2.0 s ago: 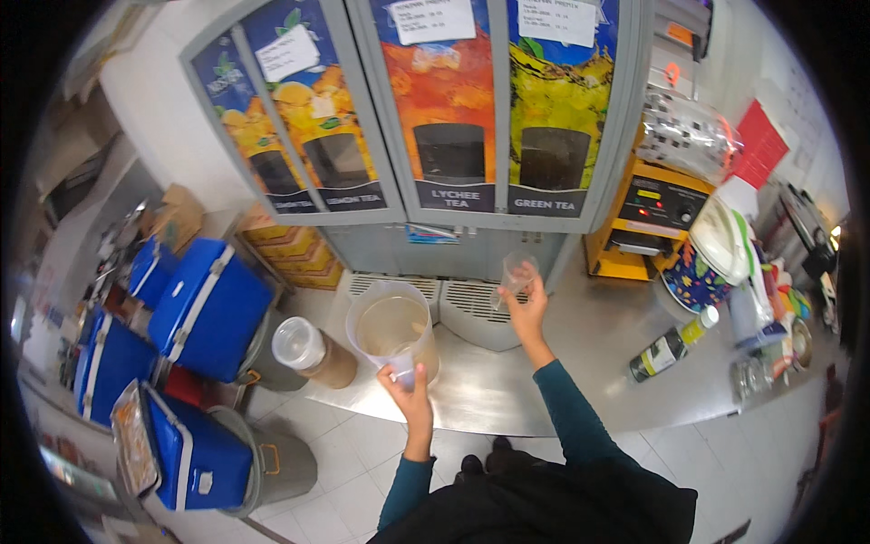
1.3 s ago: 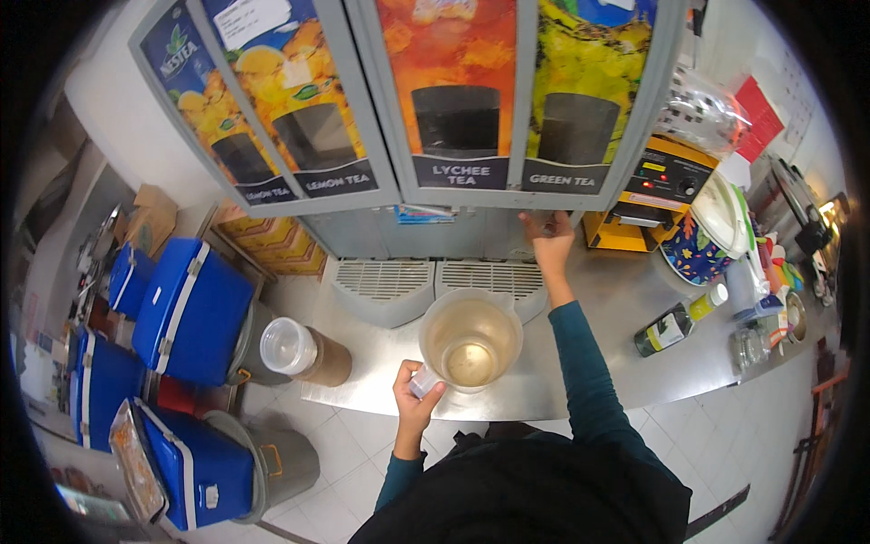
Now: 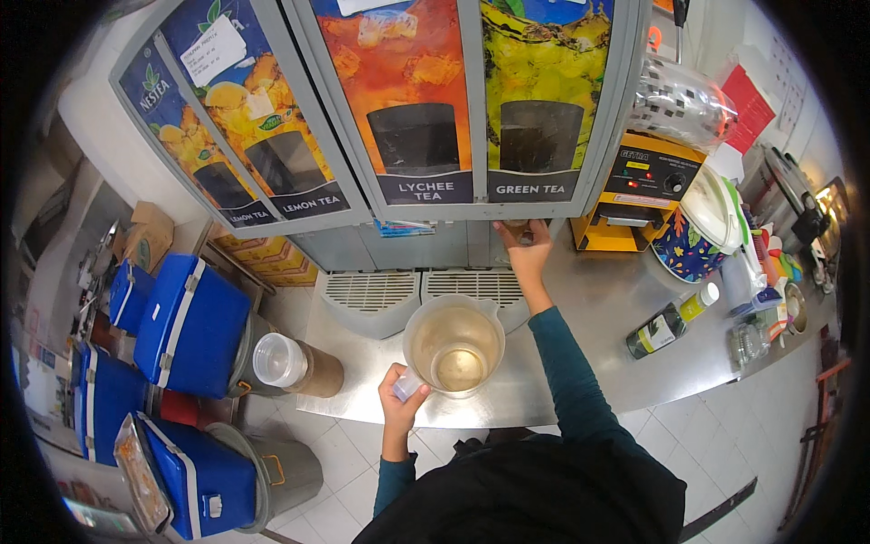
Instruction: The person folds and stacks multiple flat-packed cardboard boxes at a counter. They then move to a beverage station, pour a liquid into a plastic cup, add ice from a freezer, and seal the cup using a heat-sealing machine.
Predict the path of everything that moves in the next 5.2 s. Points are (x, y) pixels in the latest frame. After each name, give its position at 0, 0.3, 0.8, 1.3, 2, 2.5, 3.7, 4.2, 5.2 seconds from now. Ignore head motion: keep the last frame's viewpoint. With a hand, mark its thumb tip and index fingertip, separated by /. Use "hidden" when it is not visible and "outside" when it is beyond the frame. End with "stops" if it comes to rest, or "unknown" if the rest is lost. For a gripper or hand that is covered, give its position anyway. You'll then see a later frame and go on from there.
large translucent plastic pitcher: (455, 347) (479, 361) (486, 347) (495, 347) (480, 377) (441, 383) (399, 399) (394, 393) (380, 330)
small conical measuring cup: (518, 233) (520, 229) (523, 269) (539, 294) (537, 309) (505, 339) (443, 398) (442, 393) (481, 327)
left hand: (427, 383)/(414, 381) (439, 384)/(427, 379) (448, 363)/(438, 360) (461, 377)/(449, 371) (442, 411)/(428, 400) (407, 424)/(373, 406) (418, 415)/(392, 385) (432, 404)/(406, 372) (333, 355)/(339, 362)
right hand: (498, 225)/(515, 213) (499, 224)/(517, 209) (524, 282)/(535, 249) (547, 297)/(528, 283) (522, 322)/(537, 283) (493, 355)/(502, 323) (448, 411)/(438, 378) (445, 408)/(438, 376) (472, 344)/(475, 316)

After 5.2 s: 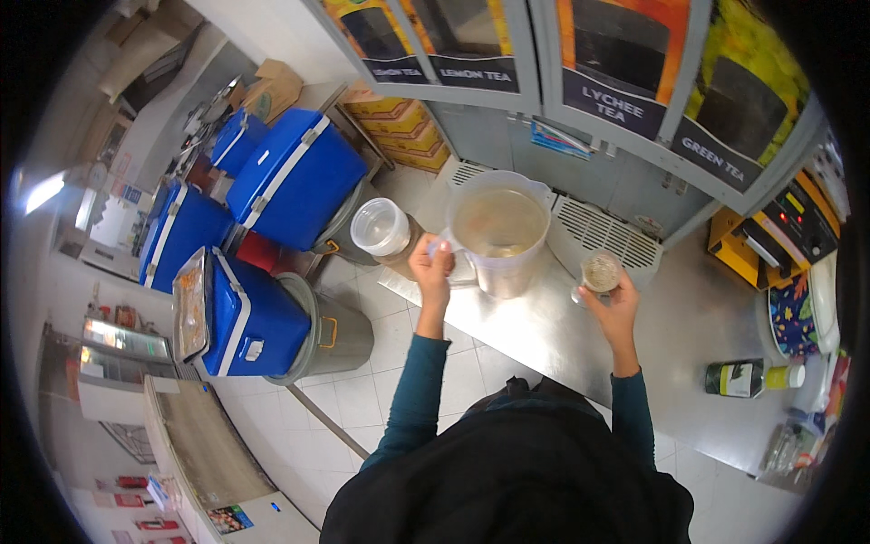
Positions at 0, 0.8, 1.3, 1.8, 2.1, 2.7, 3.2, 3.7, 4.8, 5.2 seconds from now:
small conical measuring cup: (598, 276) (631, 278) (639, 214) stops
clear plastic serving cup: hidden hidden (352, 204) (500, 339) (565, 436) (569, 487) (566, 494) (572, 483) (589, 460) (617, 328)
clear plastic cup: (379, 227) (383, 224) (341, 202) (488, 336) (547, 434) (552, 485) (551, 491) (558, 477) (554, 459) (350, 206)
left hand: (441, 241)/(444, 250) (370, 211)/(364, 201) (317, 182)/(312, 174) (464, 291)/(460, 270) (542, 370)/(544, 365) (556, 450)/(557, 438) (556, 446)/(559, 445) (564, 424)/(564, 425) (551, 427)/(545, 421) (322, 202)/(320, 189)
right hand: (581, 289)/(596, 263) (614, 288)/(633, 264) (622, 224)/(635, 213) (606, 311)/(650, 239) (559, 479)/(556, 361) (544, 522)/(570, 419) (542, 527)/(575, 426) (552, 512)/(583, 410) (571, 499)/(577, 396) (598, 357)/(639, 301)

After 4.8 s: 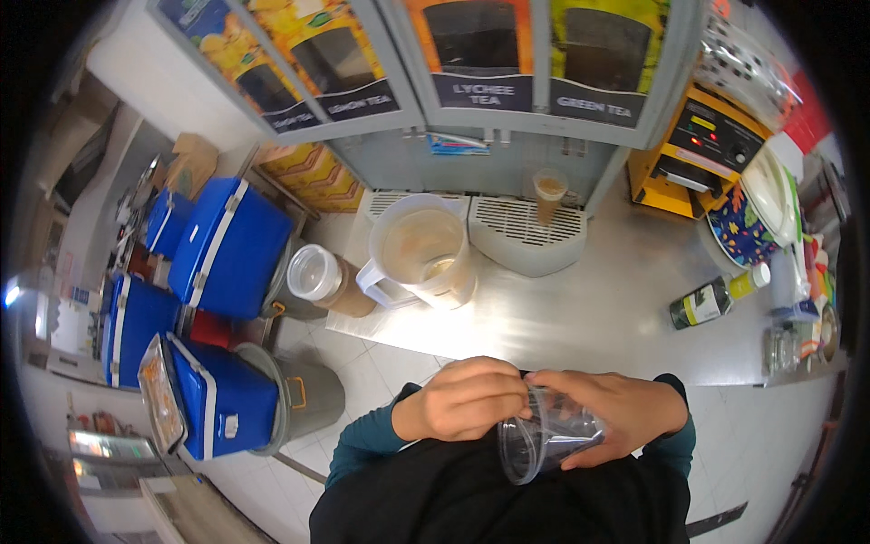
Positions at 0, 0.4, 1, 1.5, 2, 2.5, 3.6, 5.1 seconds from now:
small conical measuring cup: (548, 194) (548, 194) (548, 194) (544, 229) (556, 234) (573, 221) (578, 167) (538, 248)
clear plastic serving cup: (568, 427) (562, 300) (502, 321) (516, 278) (527, 271) (519, 271) (509, 283) (494, 312)
clear plastic cup: (533, 438) (278, 257) (312, 272) stops
left hand: (518, 408)/(509, 404) (253, 260)/(248, 248) (440, 359)/(399, 345) (533, 302)/(490, 257) (545, 294)/(508, 248) (542, 295)/(497, 248) (531, 310)/(491, 260) (528, 331)/(468, 293)
right hand: (570, 471)/(535, 372) (554, 333)/(577, 269) (553, 251)/(597, 216) (550, 236)/(550, 209) (565, 244)/(546, 230) (555, 243)/(575, 217) (559, 165)/(580, 150) (535, 258)/(541, 233)

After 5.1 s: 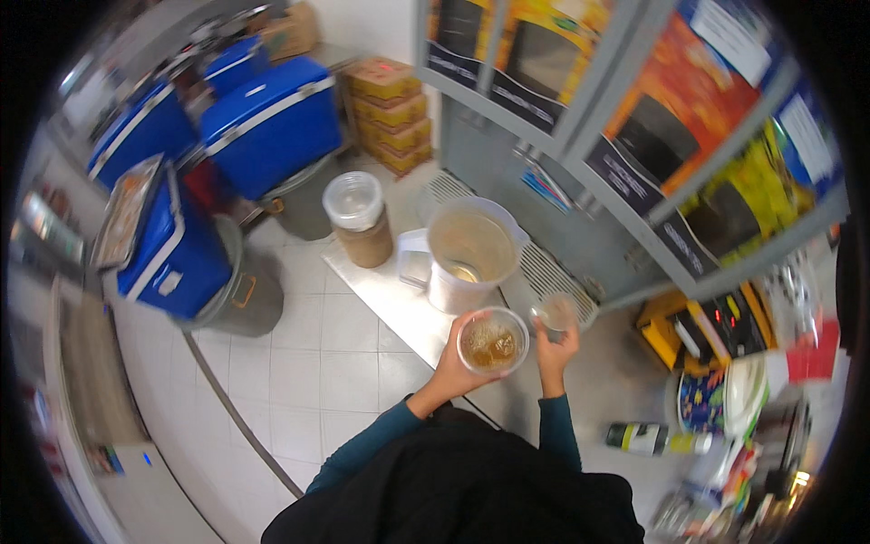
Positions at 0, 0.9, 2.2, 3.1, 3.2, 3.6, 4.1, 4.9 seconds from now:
clear plastic serving cup: (491, 341) (263, 534) hidden hidden hidden hidden hidden hidden
left hand: (507, 375)/(479, 311) (285, 536)/(242, 526) unknown
right hand: (542, 319)/(561, 304) (300, 491)/(283, 449) unknown

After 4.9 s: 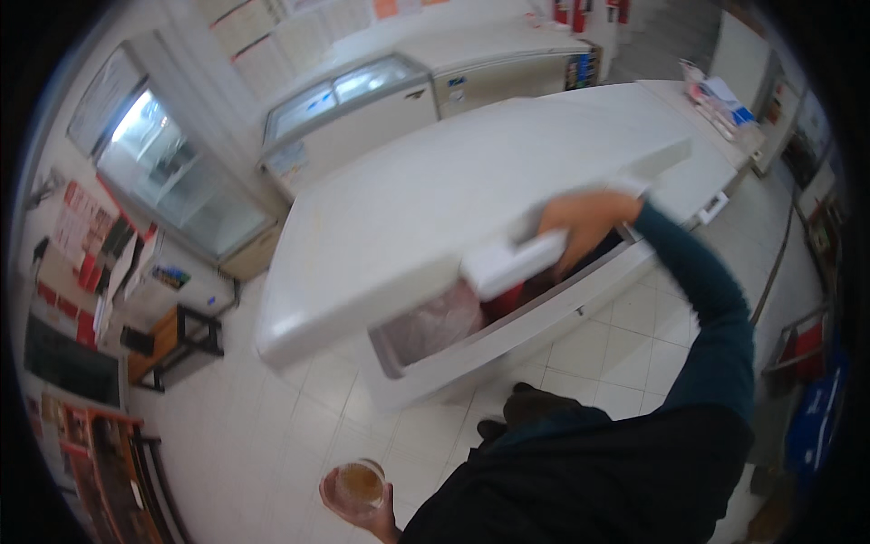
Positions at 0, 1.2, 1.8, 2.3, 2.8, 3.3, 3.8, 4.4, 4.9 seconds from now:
clear plastic serving cup: (356, 487) (230, 340) (257, 259) (280, 202) (377, 227) (443, 279) (454, 289) (458, 284) (458, 277)
white chest freezer lid: (455, 218) hidden hidden (349, 72) (381, 90) stops
left hand: (392, 479)/(322, 477) (248, 348)/(219, 327) (270, 272)/(252, 245) (285, 214)/(281, 187) (353, 217)/(392, 210) (438, 293)/(445, 291) (425, 272)/(425, 271) (401, 284)/(404, 286) (397, 287)/(404, 291)

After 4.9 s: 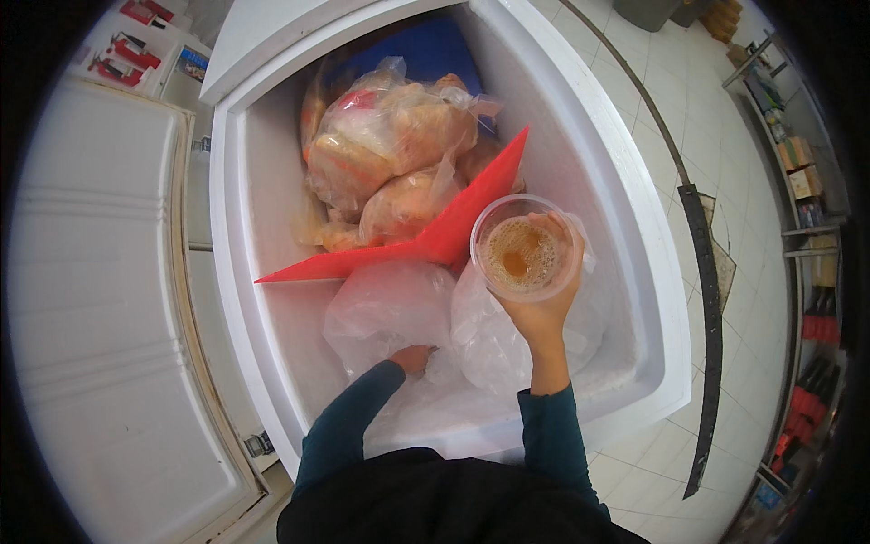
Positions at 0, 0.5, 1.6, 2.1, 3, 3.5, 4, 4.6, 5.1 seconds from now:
clear plastic serving cup: (523, 249) (496, 256) (488, 266) (501, 256) (509, 243) (487, 259) (477, 266) (458, 277) (465, 270)
metal ice scoop: (438, 363) (417, 341) (360, 312) (396, 332) (435, 353) (397, 266) (387, 260) (364, 268) (357, 291)
left hand: (423, 358)/(428, 348) (395, 340)/(415, 325) (309, 313)/(316, 295) (435, 321)/(436, 313) (403, 348)/(428, 327) (345, 272)/(379, 243) (340, 265)/(349, 262) (326, 279)/(335, 271) (323, 297)/(332, 288)
right hand: (486, 265)/(553, 213) (466, 280)/(519, 216) (466, 287)/(504, 225) (476, 280)/(520, 216) (482, 270)/(526, 208) (462, 285)/(496, 219) (451, 295)/(485, 225) (439, 305)/(467, 237) (440, 302)/(482, 229)

